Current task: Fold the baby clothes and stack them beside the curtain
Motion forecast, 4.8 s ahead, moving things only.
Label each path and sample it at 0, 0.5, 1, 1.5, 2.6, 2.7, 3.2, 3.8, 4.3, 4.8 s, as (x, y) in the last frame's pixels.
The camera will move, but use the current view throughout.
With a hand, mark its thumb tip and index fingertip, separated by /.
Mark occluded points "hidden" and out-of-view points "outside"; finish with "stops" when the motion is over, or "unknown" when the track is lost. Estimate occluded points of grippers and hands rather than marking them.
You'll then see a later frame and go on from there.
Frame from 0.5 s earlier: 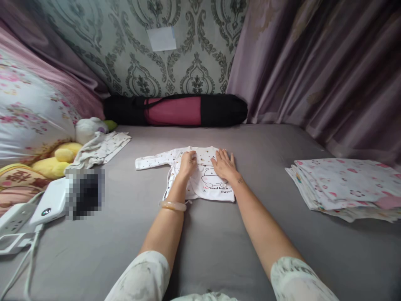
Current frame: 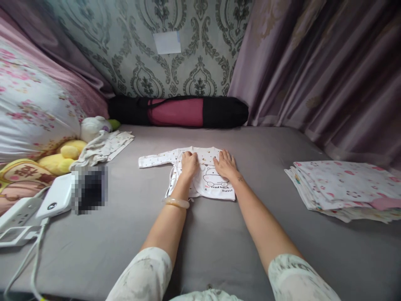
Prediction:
left hand: (196, 159)/(198, 157) (188, 161)/(191, 156) (186, 160)/(189, 154) (185, 158)/(187, 154) (147, 161)/(140, 162) (147, 161)/(141, 163) (146, 160)/(145, 160) (146, 161)/(147, 160) (146, 160)/(147, 160) (146, 157)/(146, 157)

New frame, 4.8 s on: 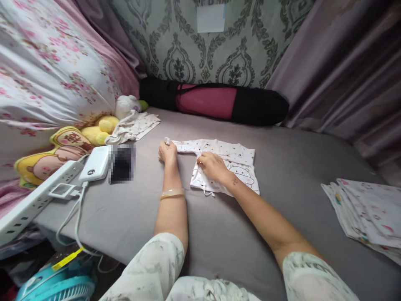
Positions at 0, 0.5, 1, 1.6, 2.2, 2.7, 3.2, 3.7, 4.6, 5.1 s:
left hand: (171, 144)/(170, 143) (171, 143)/(172, 143) (173, 139)/(173, 141) (172, 129)/(169, 136) (189, 125)/(187, 131) (214, 131)/(214, 133) (208, 128)/(214, 132) (209, 153)/(212, 144) (219, 153)/(220, 146) (219, 151)/(216, 144)
right hand: (202, 163)/(198, 165) (197, 166)/(194, 169) (199, 157)/(193, 158) (196, 149)/(198, 142) (209, 140)/(209, 132) (234, 145)/(229, 146) (238, 142)/(230, 144) (235, 148)/(232, 147) (223, 154)/(221, 147) (226, 153)/(227, 146)

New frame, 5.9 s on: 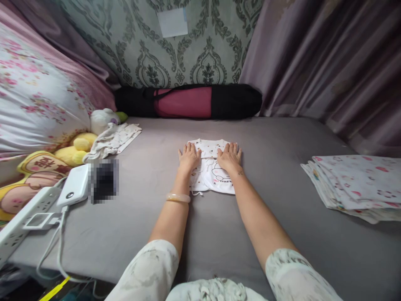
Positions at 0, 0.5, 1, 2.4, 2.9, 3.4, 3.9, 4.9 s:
white patterned baby shirt: (210, 166) (212, 166) (212, 166) (212, 169) (211, 168) (211, 168) (212, 160) (213, 152)
left hand: (199, 150)/(194, 144) (207, 152)/(205, 144) (207, 152)/(204, 145) (191, 189)/(189, 184) (180, 189)/(185, 190) (179, 185)/(187, 181) (184, 168)/(185, 166) (190, 146)/(191, 144)
right hand: (220, 149)/(229, 144) (209, 154)/(208, 146) (209, 154)/(209, 146) (237, 197)/(231, 191) (245, 197)/(232, 193) (246, 193)/(232, 187) (244, 171)/(237, 169) (236, 148)/(233, 145)

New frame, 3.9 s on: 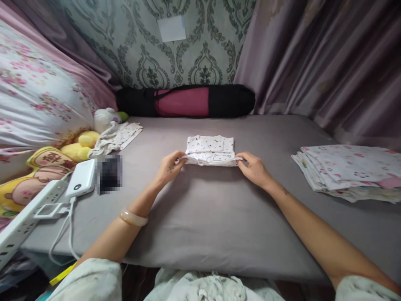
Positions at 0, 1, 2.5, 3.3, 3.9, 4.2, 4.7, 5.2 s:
left hand: (185, 159)/(186, 158) (190, 141)/(191, 140) (194, 135)/(191, 136) (207, 144)/(204, 139) (197, 143)/(192, 138) (196, 142)/(190, 138) (196, 142)/(190, 137) (208, 145)/(207, 139)
right hand: (240, 160)/(234, 159) (233, 142)/(230, 140) (235, 133)/(233, 135) (210, 146)/(207, 140) (219, 143)/(224, 138) (222, 143)/(228, 137) (223, 143)/(227, 138) (210, 147)/(208, 140)

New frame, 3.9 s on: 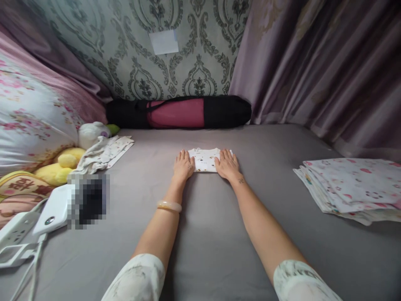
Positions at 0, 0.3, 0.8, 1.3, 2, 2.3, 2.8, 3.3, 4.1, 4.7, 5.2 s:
left hand: (193, 158)/(187, 152) (191, 158)/(185, 152) (192, 157)/(185, 151) (204, 161)/(203, 153) (202, 158)/(197, 152) (198, 157)/(192, 152) (189, 154)/(185, 150) (180, 151)/(182, 149) (163, 147)/(168, 149) (167, 147)/(171, 149) (167, 147)/(171, 148)
right hand: (216, 158)/(221, 151) (219, 157)/(225, 150) (220, 157)/(225, 151) (206, 163)/(204, 155) (210, 161)/(209, 153) (212, 160)/(213, 153) (218, 157)/(222, 149) (216, 155)/(218, 149) (199, 158)/(200, 152) (190, 160)/(191, 153) (182, 158)/(185, 150)

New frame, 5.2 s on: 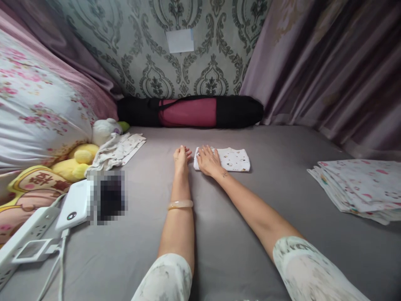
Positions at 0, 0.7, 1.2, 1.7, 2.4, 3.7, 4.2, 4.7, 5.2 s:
white patterned baby shirt: (222, 160) (222, 159) (221, 160) (220, 160) (222, 159) (229, 165) (227, 165) stops
left hand: (182, 146)/(186, 147) (197, 144)/(200, 145) (212, 156)/(212, 152) (202, 156)/(204, 151) (204, 153)/(205, 151) (212, 167)/(210, 168) (223, 159)/(223, 149) (222, 163)/(219, 155) (217, 161)/(210, 154)
right hand: (198, 156)/(199, 149) (206, 153)/(208, 146) (222, 158)/(221, 152) (239, 154)/(231, 150) (241, 150)/(237, 150) (250, 169)/(245, 170) (227, 163)/(224, 151) (225, 164)/(222, 155) (233, 160)/(236, 153)

